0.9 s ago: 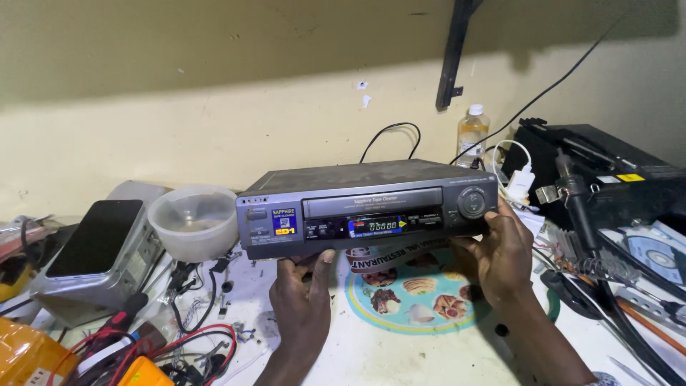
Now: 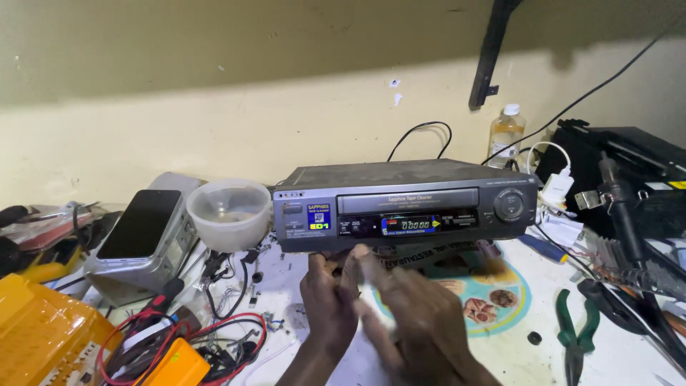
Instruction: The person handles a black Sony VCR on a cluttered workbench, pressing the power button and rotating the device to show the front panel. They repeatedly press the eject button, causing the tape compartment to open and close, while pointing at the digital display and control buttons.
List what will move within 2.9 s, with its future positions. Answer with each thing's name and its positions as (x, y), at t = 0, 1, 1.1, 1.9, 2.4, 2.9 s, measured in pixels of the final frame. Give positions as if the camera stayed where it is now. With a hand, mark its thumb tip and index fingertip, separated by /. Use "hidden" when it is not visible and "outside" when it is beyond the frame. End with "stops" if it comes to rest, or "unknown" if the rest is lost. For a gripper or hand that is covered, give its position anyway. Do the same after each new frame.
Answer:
left hand: (353, 255)/(338, 255) (332, 304)/(326, 303) (336, 300)/(330, 299) (359, 251)/(340, 253) stops
right hand: (375, 292)/(379, 242) (282, 291)/(296, 221) (279, 290)/(296, 220) (430, 264)/(455, 219) (466, 269)/(491, 216) (444, 293)/(454, 245)

